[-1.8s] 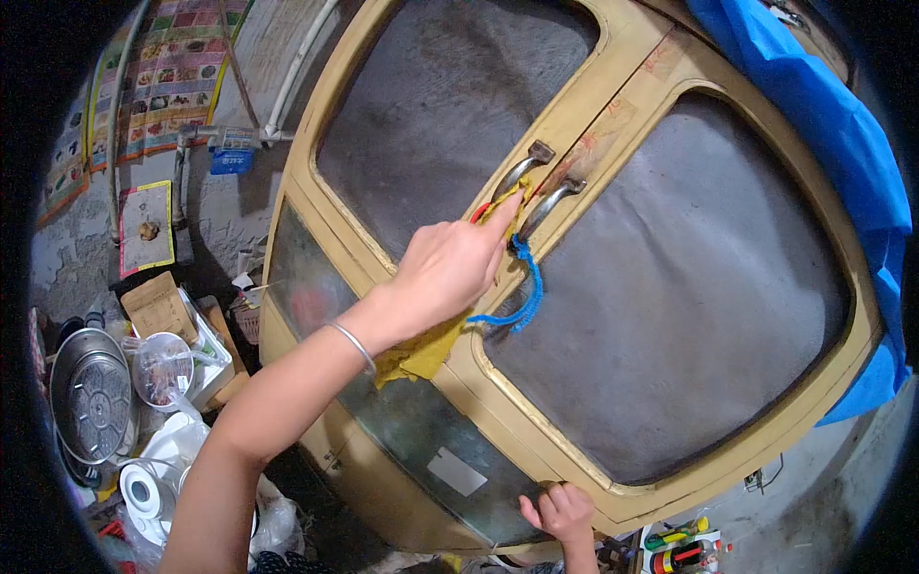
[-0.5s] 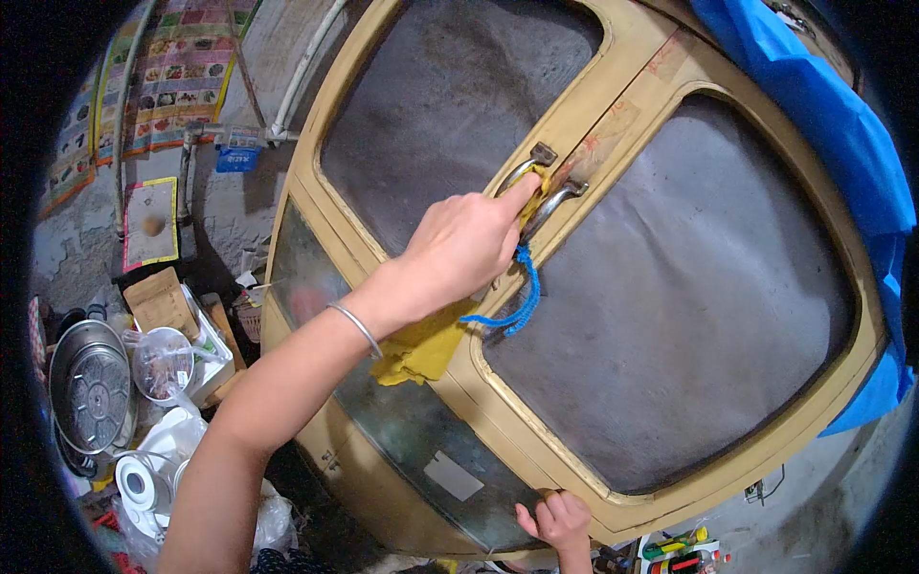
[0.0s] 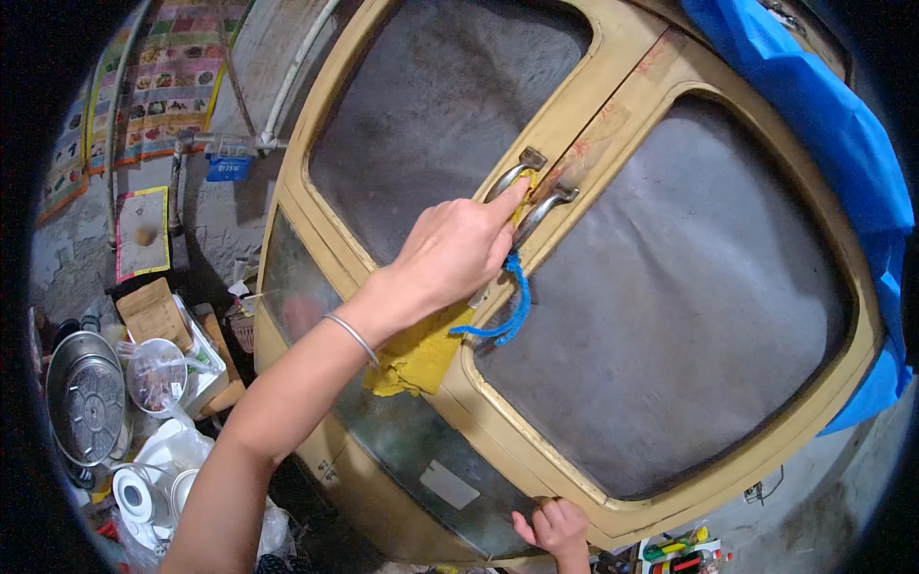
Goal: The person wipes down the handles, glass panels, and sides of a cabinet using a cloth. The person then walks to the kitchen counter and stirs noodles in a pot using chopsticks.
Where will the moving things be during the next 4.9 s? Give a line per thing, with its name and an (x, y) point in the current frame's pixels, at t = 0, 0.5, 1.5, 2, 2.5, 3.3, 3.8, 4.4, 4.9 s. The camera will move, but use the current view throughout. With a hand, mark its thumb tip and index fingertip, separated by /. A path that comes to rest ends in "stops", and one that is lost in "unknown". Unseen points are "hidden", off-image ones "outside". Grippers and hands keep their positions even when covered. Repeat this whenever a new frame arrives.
yellow cloth: (422, 352) (404, 367) (406, 369) (408, 380) (417, 378) (419, 378) (417, 381) (419, 381) (396, 375)
left hand: (509, 228)/(523, 183) (472, 275)/(490, 226) (481, 274)/(503, 215) (487, 281)/(492, 212) (495, 279)/(487, 207) (490, 287)/(489, 207) (498, 277)/(493, 200) (499, 282)/(493, 205) (467, 274)/(477, 249)

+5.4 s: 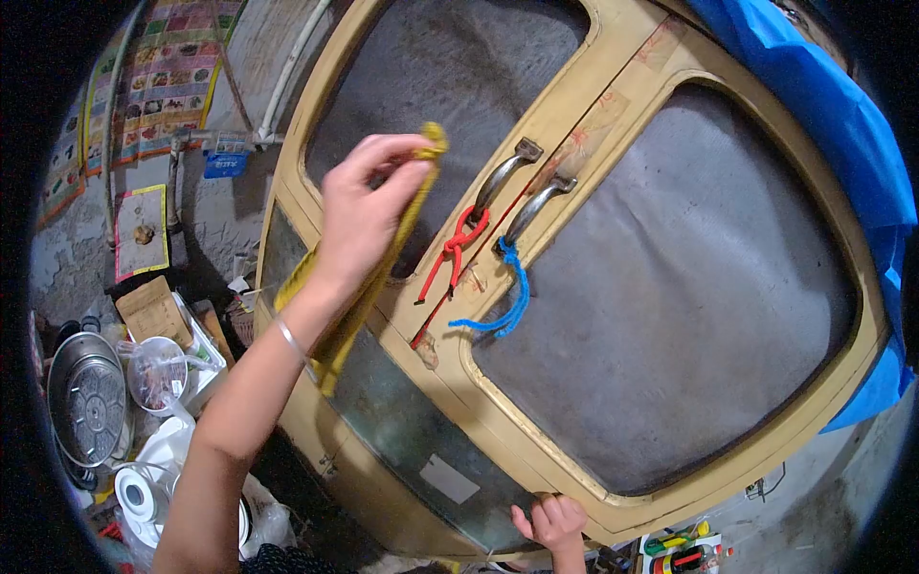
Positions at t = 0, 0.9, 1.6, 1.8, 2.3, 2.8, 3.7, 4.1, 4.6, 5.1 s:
yellow cloth: (362, 301) (418, 324) (421, 326) (432, 273) (553, 137) (438, 235) (526, 184) (500, 241) (589, 205) (707, 297)
left hand: (422, 166)/(427, 151) (519, 190)/(534, 172) (497, 209)/(509, 188) (476, 141)/(474, 126) (639, 15)/(645, 12) (539, 120)/(544, 112) (674, 54)/(687, 51) (602, 116)/(602, 106) (709, 64)/(707, 53) (836, 195)/(834, 184)

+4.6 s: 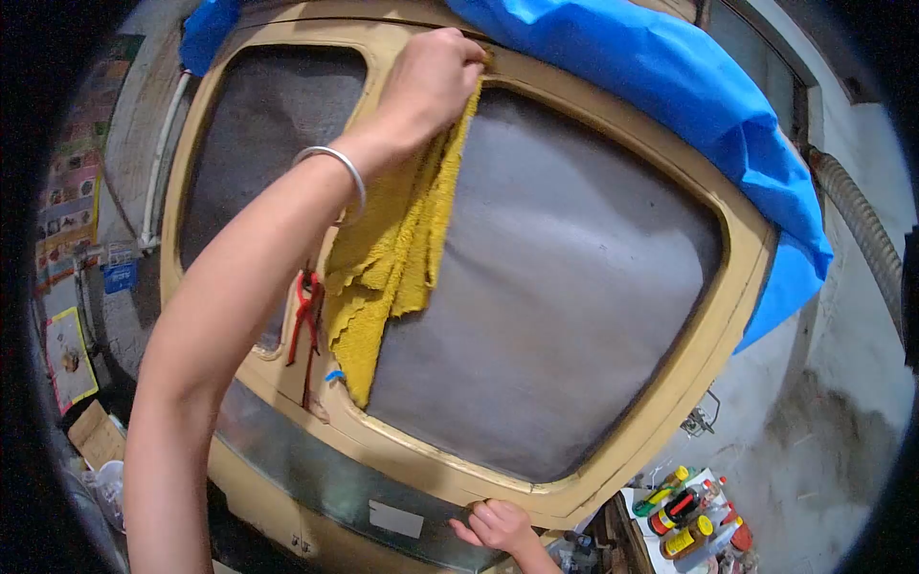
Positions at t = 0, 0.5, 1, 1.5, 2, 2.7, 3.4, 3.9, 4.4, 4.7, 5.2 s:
yellow cloth: (395, 237) (529, 279) (662, 366) (648, 452) (595, 526) (564, 544) (533, 563) (542, 568) outside (470, 537) (320, 446)
small dark blue handled tool: hidden hidden (578, 538) (578, 538) (578, 538) (616, 504) (580, 534) stops
left hand: (477, 63)/(477, 53) (647, 128)/(645, 118) (769, 253)/(766, 248) (734, 346)/(737, 338) (613, 470)/(643, 460) (568, 504)/(596, 492) (533, 536)/(554, 526) (544, 526)/(564, 515) (540, 515)/(548, 503) (450, 488)/(454, 481) (309, 423)/(303, 416)
right hand: (455, 518)/(482, 525) (450, 530)/(477, 526) (464, 535)/(485, 530) outside outside/(562, 566) (596, 515)/(605, 507) (566, 546)/(575, 533) outside outside outside outside

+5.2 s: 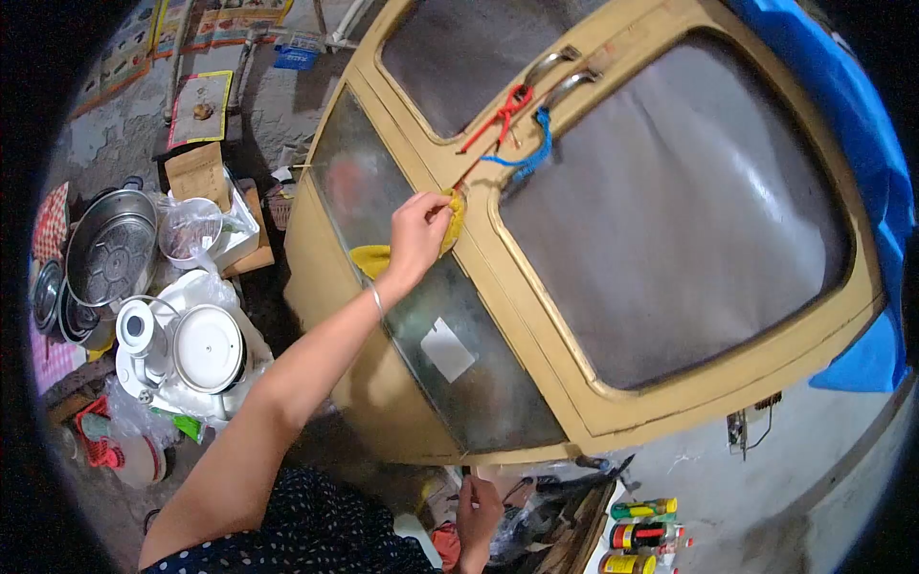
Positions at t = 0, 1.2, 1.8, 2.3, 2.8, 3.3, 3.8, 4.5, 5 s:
yellow cloth: (442, 232) (348, 149) (350, 64) (360, 185) (394, 255) (375, 244) (341, 167) (366, 255) (341, 192)
left hand: (447, 208)/(444, 201) (389, 103)/(382, 95) (363, 68)/(359, 67) (412, 161)/(401, 146) (443, 256)/(448, 241) (428, 233)/(416, 216) (362, 118)/(358, 116) (413, 261)/(400, 242) (370, 161)/(360, 154)
right hand: (468, 483)/(470, 480) (523, 384)/(537, 380) (525, 389)/(542, 385) (538, 385)/(544, 393) (529, 386)/(537, 391) (533, 388)/(540, 396) (524, 379)/(533, 391) (532, 384)/(538, 388) (527, 385)/(536, 391)

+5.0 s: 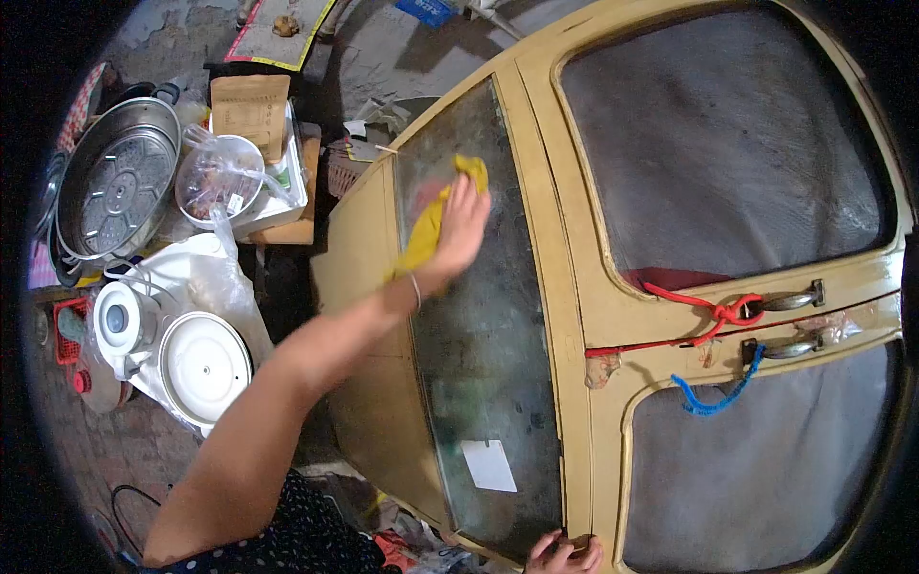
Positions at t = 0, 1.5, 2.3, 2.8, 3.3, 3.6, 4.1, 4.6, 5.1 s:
yellow cloth: (431, 222) (407, 176) (425, 364) (450, 372) (483, 418) (488, 462) (493, 522) (486, 475) (457, 435)
left hand: (485, 202)/(473, 180) (442, 148)/(439, 142) (464, 368)/(441, 344) (496, 408)/(494, 380) (518, 446)/(526, 418) (515, 499)/(526, 478) (505, 565)/(526, 559) (480, 477)/(502, 471) (468, 447)/(479, 422)
right hand: (557, 532)/(564, 544) (558, 532)/(568, 539) (563, 534)/(563, 545) (562, 532)/(563, 540) (559, 533)/(562, 539) (563, 555)/(559, 552) outside (523, 566)/(509, 569) (536, 562)/(510, 566)

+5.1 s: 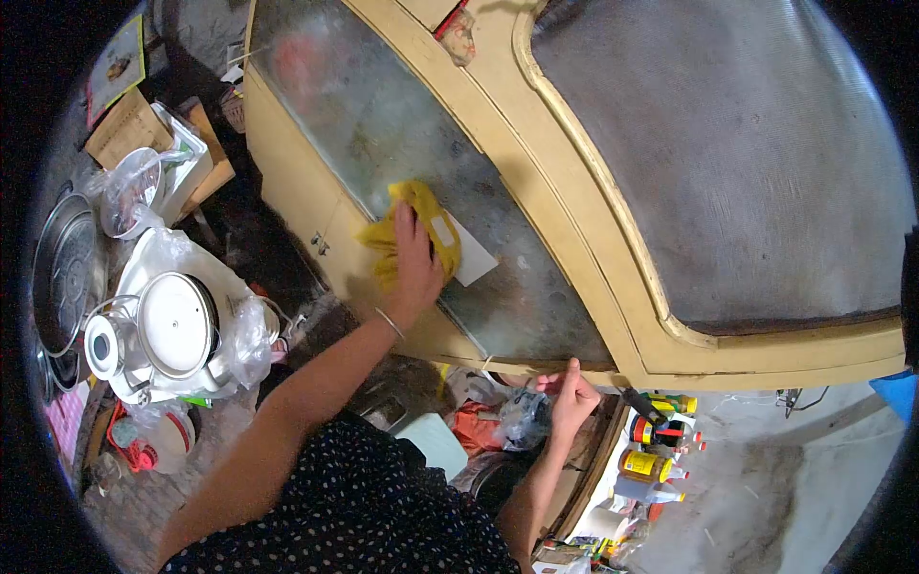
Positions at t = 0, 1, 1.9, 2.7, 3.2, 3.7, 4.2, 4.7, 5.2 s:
yellow cloth: (409, 237) (395, 231) (485, 344) (446, 343) (252, 208) (250, 153) (252, 112) (292, 173) (354, 243)
left hand: (431, 246)/(424, 210) (410, 250)/(413, 221) (489, 348)/(476, 332) (434, 315)/(432, 299) (273, 178)/(275, 186) unknown
right hand: (576, 362)/(550, 380) (574, 361)/(550, 381) (575, 362)/(549, 379) (596, 373)/(553, 386) (604, 374)/(566, 386) unknown

